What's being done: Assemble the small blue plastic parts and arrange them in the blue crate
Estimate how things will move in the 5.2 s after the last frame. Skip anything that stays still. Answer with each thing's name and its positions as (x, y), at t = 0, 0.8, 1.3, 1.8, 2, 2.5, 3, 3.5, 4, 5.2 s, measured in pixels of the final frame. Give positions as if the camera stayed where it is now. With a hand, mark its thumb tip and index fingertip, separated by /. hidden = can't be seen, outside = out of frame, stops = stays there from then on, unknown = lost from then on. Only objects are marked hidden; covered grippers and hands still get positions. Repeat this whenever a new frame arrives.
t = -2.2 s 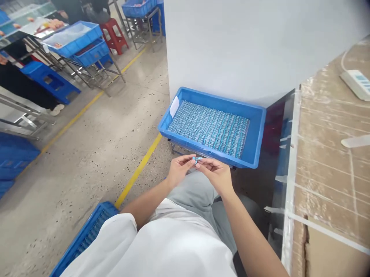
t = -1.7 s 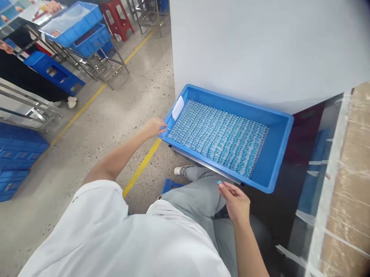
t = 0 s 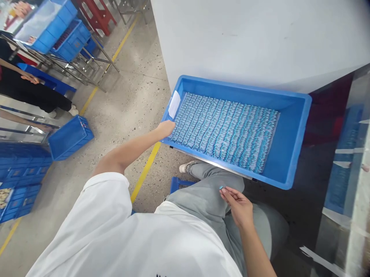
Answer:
small blue plastic part: (221, 188) (196, 145) (172, 135) (171, 137) (171, 138) (172, 138) (171, 137) hidden hidden hidden
left hand: (171, 130)/(171, 131) (151, 143)/(154, 142) (182, 180)/(185, 179) (185, 180)/(190, 179) stops
right hand: (224, 192)/(225, 188) (194, 147)/(197, 144) (173, 136)/(172, 135) (172, 138)/(171, 138) (171, 138)/(172, 139) (171, 136)/(173, 138) (170, 136)/(170, 137) (166, 138)/(167, 141) (169, 135)/(168, 135) (170, 137)/(170, 137)

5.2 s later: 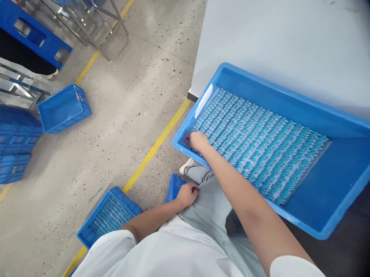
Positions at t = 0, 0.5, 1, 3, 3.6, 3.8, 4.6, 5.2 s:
small blue plastic part: hidden hidden hidden hidden (212, 144) (192, 138) (189, 138) (195, 132)
left hand: (194, 192)/(200, 191) (194, 192)/(200, 191) (194, 191)/(200, 191) (200, 188)/(205, 187) (196, 192)/(202, 191) stops

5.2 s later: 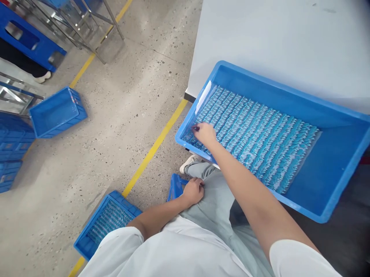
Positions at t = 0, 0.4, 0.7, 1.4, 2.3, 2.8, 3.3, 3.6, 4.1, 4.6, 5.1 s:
small blue plastic part: (195, 129) (190, 132) (190, 131) (201, 126) (275, 183) (273, 181) (272, 180) (272, 180) (271, 180) (203, 137) (192, 134)
left hand: (199, 189)/(204, 186) (199, 188)/(204, 186) (199, 188)/(204, 186) (198, 188)/(203, 186) (188, 131)/(191, 130) (189, 129)/(189, 127) (191, 129)/(191, 127) (190, 129)/(191, 128) (192, 127)/(196, 123) (177, 136)/(176, 132) (177, 138)/(179, 132)
right hand: (193, 130)/(192, 128) (190, 132)/(188, 133) (189, 133)/(188, 134) (204, 130)/(201, 127) (279, 186)/(277, 183) (280, 183)/(274, 180) (276, 182)/(274, 179) (277, 182)/(273, 179) (278, 183)/(273, 179) (205, 138)/(204, 137) (192, 133)/(193, 134)

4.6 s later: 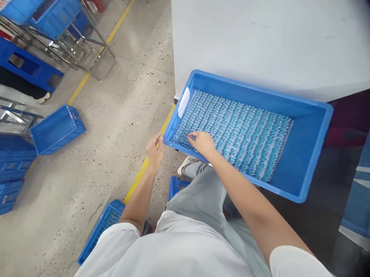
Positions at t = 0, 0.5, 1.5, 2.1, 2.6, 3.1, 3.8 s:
small blue plastic part: (188, 137) (180, 135) (180, 136) stops
right hand: (190, 138)/(189, 137) (180, 134)/(181, 135) (179, 135)/(181, 135) (179, 136)/(181, 135) (178, 138)/(180, 136) stops

